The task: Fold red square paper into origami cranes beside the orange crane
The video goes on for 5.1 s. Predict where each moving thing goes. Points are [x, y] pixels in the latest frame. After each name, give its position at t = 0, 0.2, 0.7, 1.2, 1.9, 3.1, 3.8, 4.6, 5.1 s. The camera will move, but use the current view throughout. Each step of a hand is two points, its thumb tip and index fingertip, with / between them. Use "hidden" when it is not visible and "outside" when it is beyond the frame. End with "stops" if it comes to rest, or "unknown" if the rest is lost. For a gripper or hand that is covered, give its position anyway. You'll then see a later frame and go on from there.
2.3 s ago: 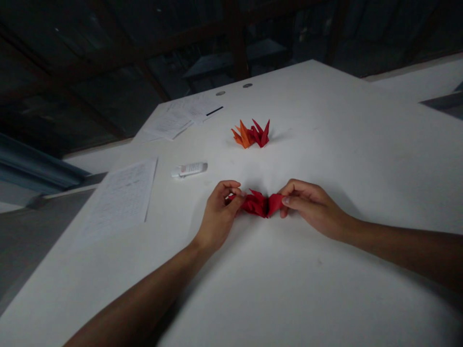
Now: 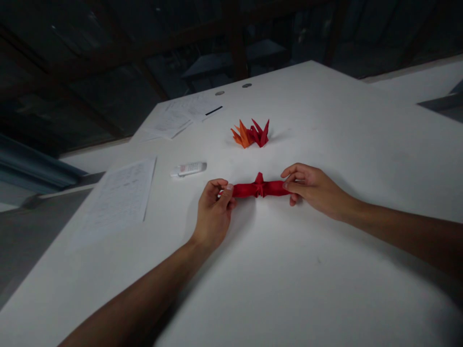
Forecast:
left hand: [236, 185]/[228, 185] [236, 185]/[229, 185] [247, 193]/[239, 186] [241, 189]/[233, 184] [240, 189]/[231, 184] [239, 195]/[232, 184] stops

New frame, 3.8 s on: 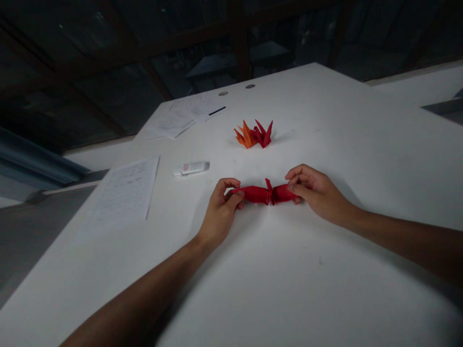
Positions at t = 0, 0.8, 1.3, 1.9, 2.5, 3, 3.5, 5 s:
red origami crane: [268, 195] [268, 189] [268, 192] [265, 196] [266, 198] [260, 191] [250, 169] [255, 163]
left hand: [244, 193]/[239, 186] [242, 196]/[235, 185] [243, 194]/[236, 185] [241, 189]/[234, 184] [222, 181]/[222, 180] [233, 184]/[233, 181] [231, 180]/[230, 176] [237, 184]/[231, 167]
right hand: [287, 186]/[287, 181] [292, 183]/[292, 177] [289, 184]/[289, 179] [295, 174]/[293, 177] [299, 167]/[297, 168] [298, 165]/[294, 166] [291, 177]/[287, 171] [291, 179]/[287, 172]

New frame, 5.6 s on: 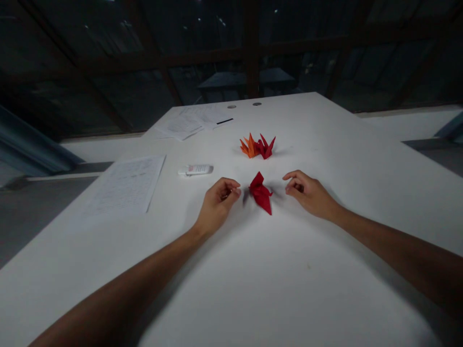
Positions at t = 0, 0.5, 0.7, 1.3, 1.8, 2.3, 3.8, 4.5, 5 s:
red origami crane: [260, 194] [262, 194] [257, 189] [217, 160] stops
red origami crane: [265, 148] [265, 148] [265, 148] [269, 163] [255, 191] [251, 196] [260, 197] [257, 203] [256, 203]
left hand: [241, 191]/[239, 190] [255, 203]/[259, 190] [250, 189]/[252, 188] [230, 176]/[230, 174] [256, 203]/[257, 207] [260, 214]/[261, 213] [250, 197]/[253, 185] [247, 194]/[251, 198] [245, 188]/[247, 198]
right hand: [286, 189]/[284, 182] [286, 188]/[282, 185] [280, 172]/[277, 156] [273, 169]/[273, 168] [268, 193]/[265, 184] [261, 206]/[259, 196] [271, 202]/[272, 203] [268, 209]/[272, 210] [267, 210]/[267, 210]

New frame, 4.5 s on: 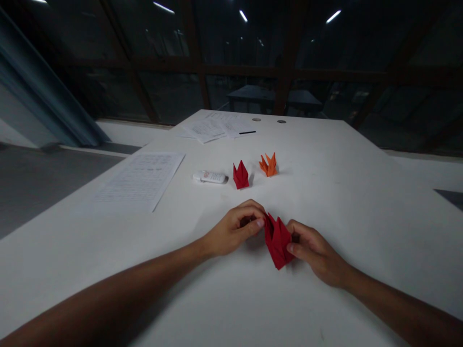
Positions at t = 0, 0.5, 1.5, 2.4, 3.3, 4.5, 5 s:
red origami crane: [278, 241] [276, 239] [274, 227] [274, 227] [282, 231] [279, 229] [276, 232]
left hand: [265, 223]/[267, 228] [264, 215]/[262, 225] [270, 230]/[265, 230] [268, 221]/[263, 223] [272, 237]/[272, 227] [274, 249]/[278, 221] [273, 233]/[271, 230]
right hand: [285, 245]/[288, 247] [283, 246]/[283, 246] [283, 232]/[278, 235] [280, 238]/[278, 237] [285, 233]/[283, 208] [288, 233]/[285, 221] [279, 240]/[275, 233]

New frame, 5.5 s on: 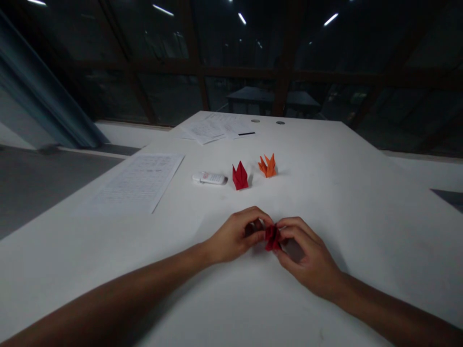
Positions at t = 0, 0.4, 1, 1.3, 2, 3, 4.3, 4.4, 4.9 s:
red origami crane: [273, 237] [273, 240] [276, 237] [276, 233] [275, 228] [275, 227] [265, 244] [268, 245] [268, 238]
left hand: [269, 234]/[273, 230] [268, 235]/[268, 232] [272, 241]/[264, 238] [272, 239]/[268, 229] [268, 230]/[272, 208] [264, 231]/[271, 200] [266, 235]/[266, 201] [265, 237]/[265, 199] [258, 232]/[257, 224]
right hand: [279, 251]/[276, 244] [278, 248]/[280, 230] [270, 257]/[276, 232] [277, 241]/[274, 230] [281, 234]/[282, 217] [281, 236]/[276, 232] [278, 242]/[272, 220] [277, 244]/[268, 227] [277, 249]/[266, 229]

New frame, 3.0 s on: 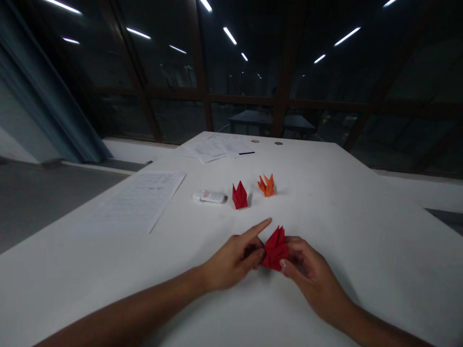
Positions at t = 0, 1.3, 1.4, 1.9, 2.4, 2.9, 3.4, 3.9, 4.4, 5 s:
red origami crane: [275, 251] [265, 270] [268, 270] [268, 262] [271, 271] [276, 264] [271, 268] [266, 269] [269, 270] [266, 272]
left hand: [264, 254]/[271, 222] [266, 259]/[266, 222] [265, 261]/[265, 220] [258, 255]/[257, 247] [265, 267]/[266, 264] [267, 259]/[270, 251] [268, 273]/[271, 258] [271, 256]/[256, 255] [274, 262]/[264, 249] [270, 253]/[265, 257]
right hand: [282, 261]/[276, 256] [279, 267]/[272, 242] [278, 270]/[268, 251] [277, 276]/[266, 252] [275, 268]/[267, 266] [277, 261]/[269, 272] [275, 259]/[266, 276] [273, 279]/[265, 251] [276, 263]/[270, 241] [276, 261]/[268, 251]

